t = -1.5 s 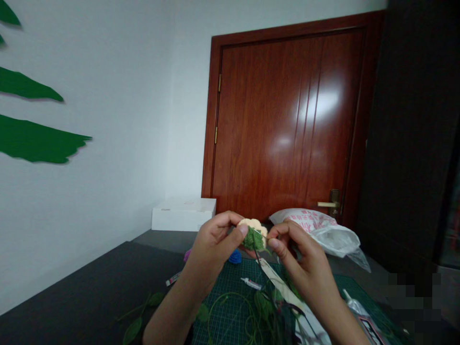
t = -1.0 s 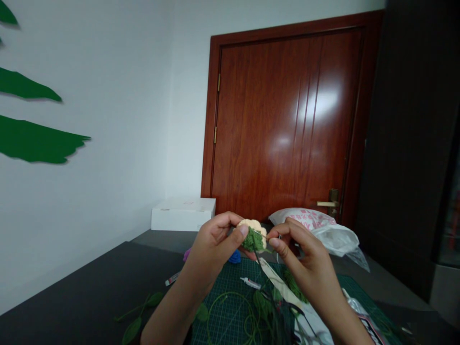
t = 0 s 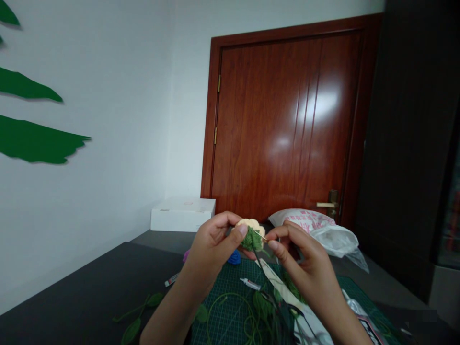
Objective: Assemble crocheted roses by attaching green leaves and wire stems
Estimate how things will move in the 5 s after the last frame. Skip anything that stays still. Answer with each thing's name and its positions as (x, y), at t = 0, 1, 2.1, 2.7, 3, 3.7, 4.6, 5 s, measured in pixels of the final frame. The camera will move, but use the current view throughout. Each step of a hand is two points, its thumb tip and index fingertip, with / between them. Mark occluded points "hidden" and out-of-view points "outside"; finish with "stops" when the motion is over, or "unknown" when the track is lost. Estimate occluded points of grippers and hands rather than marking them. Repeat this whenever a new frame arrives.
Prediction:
cream crocheted rose with green base and wire stem: (252, 235) (251, 231) (252, 231) (253, 238) (253, 242) (257, 247) (256, 252) (266, 261)
metal needle threaded with green yarn: (262, 238) (263, 242) (260, 237) (265, 239) (265, 240) (268, 240) (284, 239) (292, 238)
left hand: (250, 227)/(248, 232) (247, 223)/(251, 225) (248, 226)/(251, 228) (253, 230)/(253, 237) (252, 232)/(251, 241) (257, 235)/(255, 243) (264, 257)/(261, 260) (271, 266)/(272, 269)
right hand: (271, 241)/(267, 245) (272, 250)/(268, 257) (271, 245)/(266, 253) (275, 238)/(271, 245) (272, 240)/(271, 249) (266, 239)/(270, 251) (266, 251)/(267, 255) (291, 224)/(289, 243)

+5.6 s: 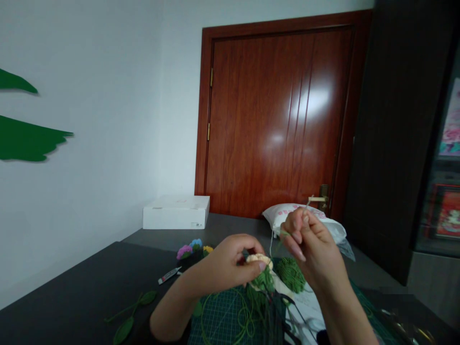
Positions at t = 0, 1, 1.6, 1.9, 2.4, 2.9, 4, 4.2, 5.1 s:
cream crocheted rose with green base and wire stem: (259, 265) (252, 237) (241, 228) (240, 227) (239, 226) (239, 226) (239, 226) (239, 226) (240, 234)
metal needle threaded with green yarn: (307, 206) hidden (259, 235) (258, 233) (258, 232) (259, 233) (259, 234) (259, 235) (258, 238)
left hand: (266, 263)/(265, 268) (255, 236)/(257, 232) (244, 229)/(245, 222) (244, 228)/(244, 223) (244, 227)/(244, 222) (243, 227)/(243, 220) (243, 228)/(243, 221) (244, 229)/(243, 221) (245, 242)/(246, 230)
right hand: (297, 211)/(298, 232) (256, 234)/(262, 242) (270, 244)/(271, 253) (271, 241)/(271, 250) (270, 241)/(271, 250) (270, 245)/(270, 255) (271, 245)/(270, 256) (271, 243)/(271, 257) (271, 241)/(269, 248)

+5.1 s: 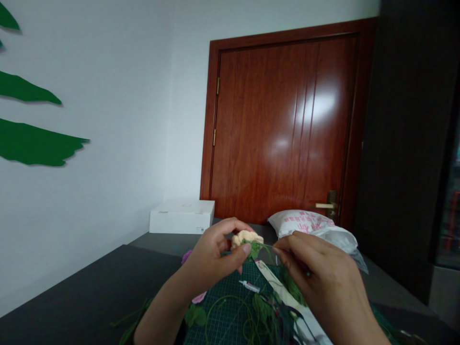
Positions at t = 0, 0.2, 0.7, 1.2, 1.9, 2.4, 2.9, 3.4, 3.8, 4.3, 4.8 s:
cream crocheted rose with green base and wire stem: (249, 241) (249, 241) (250, 239) (252, 240) (253, 246) (253, 246) (255, 263) (259, 268) (254, 255) (253, 259) (253, 270)
metal needle threaded with green yarn: (267, 246) (267, 247) (267, 248) (267, 248) (270, 246) (271, 245) (270, 253) (269, 259) (267, 256) (265, 252) (266, 261)
left hand: (254, 249)/(254, 237) (252, 248)/(252, 230) (253, 245)/(254, 234) (258, 246)/(255, 240) (257, 248)/(253, 244) (256, 246)/(254, 244) (259, 257)/(257, 258) (263, 262)/(261, 264) (258, 239)/(255, 246) (258, 245)/(256, 252) (259, 257)/(255, 263)
right hand: (281, 249)/(278, 257) (282, 251)/(280, 259) (281, 258)/(282, 276) (279, 256)/(278, 274) (284, 247)/(281, 257) (286, 245)/(283, 255) (280, 244)/(281, 259) (271, 248)/(276, 264) (264, 245)/(265, 254) (272, 247)/(265, 259) (285, 255)/(265, 264)

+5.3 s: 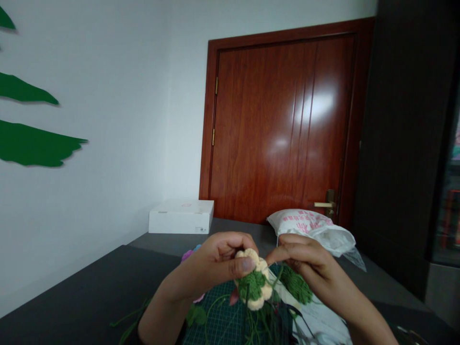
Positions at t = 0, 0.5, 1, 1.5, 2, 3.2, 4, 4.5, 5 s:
cream crocheted rose with green base and wire stem: (254, 280) (253, 265) (256, 266) (259, 262) (255, 243) (253, 238) (251, 232) (253, 232) (252, 238)
metal needle threaded with green yarn: (266, 267) (276, 255) (286, 243) (295, 231) (358, 221) (262, 245) (264, 245) (260, 239) (263, 237)
left hand: (259, 264)/(257, 271) (261, 251)/(255, 256) (265, 249)/(261, 258) (268, 248)/(264, 258) (257, 237)/(258, 245) (255, 239)/(253, 235) (253, 236)/(246, 231) (252, 234)/(249, 229) (253, 234)/(251, 235)
right hand: (284, 254)/(264, 267) (264, 251)/(262, 252) (262, 260)/(259, 269) (293, 228)/(287, 245) (338, 227)/(340, 247) (281, 251)/(278, 263) (274, 256)/(271, 266) (270, 250)/(266, 262) (280, 242)/(270, 242)

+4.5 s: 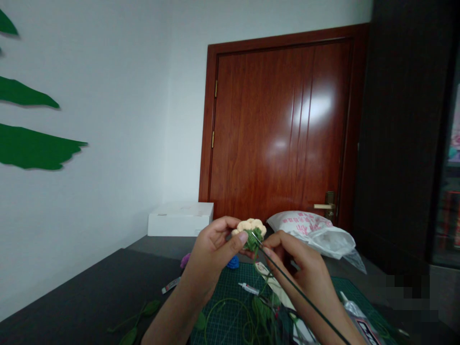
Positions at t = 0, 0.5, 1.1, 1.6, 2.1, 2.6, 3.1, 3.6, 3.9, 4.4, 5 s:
cream crocheted rose with green base and wire stem: (251, 233) (250, 239) (253, 249) (253, 250) (261, 262) (270, 271) (269, 269) (261, 255) (260, 253) (255, 236) (253, 240)
metal needle threaded with green yarn: (258, 241) (262, 238) (269, 244) (264, 244) (260, 255) (289, 238) (320, 223) (302, 219) (328, 215) hidden hidden
left hand: (250, 235)/(247, 230) (251, 235)/(249, 236) (253, 243)/(253, 245) (254, 243)/(252, 246) (269, 260)/(261, 263) (278, 272)/(270, 273) (275, 270)/(269, 271) (260, 246)/(263, 249) (265, 249)/(261, 254) (250, 239)/(249, 225) (253, 249)/(253, 237)
right hand: (268, 251)/(264, 263) (278, 243)/(268, 243) (277, 239)/(270, 248) (269, 242)/(267, 252) (266, 254)/(262, 253) (292, 225)/(288, 247) (322, 217)/(312, 237) (297, 228)/(288, 253) (325, 221)/(320, 253) (260, 245)/(260, 234) (260, 249)/(256, 237)

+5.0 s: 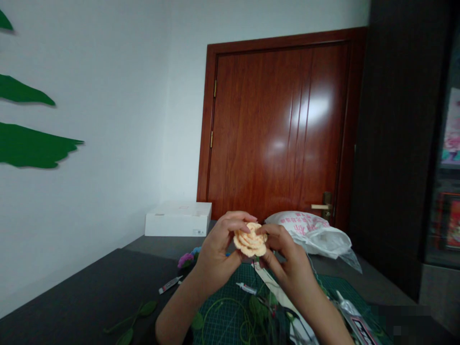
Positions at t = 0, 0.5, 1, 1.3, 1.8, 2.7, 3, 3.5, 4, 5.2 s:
cream crocheted rose with green base and wire stem: (251, 240) (245, 229) (251, 233) (249, 233) (249, 233) (250, 239) (250, 240) (248, 236) stops
metal needle threaded with green yarn: hidden hidden (266, 237) (266, 236) (266, 236) (260, 241) stops
left hand: (251, 249)/(251, 237) (250, 235)/(240, 227) (250, 237)/(246, 230) (249, 235)/(248, 230) (248, 235)/(248, 229) (247, 233)/(249, 230) (246, 232)/(249, 232) (242, 229)/(245, 228) (242, 231)/(248, 231) (242, 231)/(248, 231)
right hand: (258, 249)/(254, 237) (268, 235)/(275, 243) (277, 240)/(270, 241) (281, 240)/(272, 238) (281, 242)/(275, 241) (269, 240)/(267, 248) (264, 240)/(265, 251) (265, 241)/(260, 244) (265, 243)/(262, 251) (260, 241)/(261, 251)

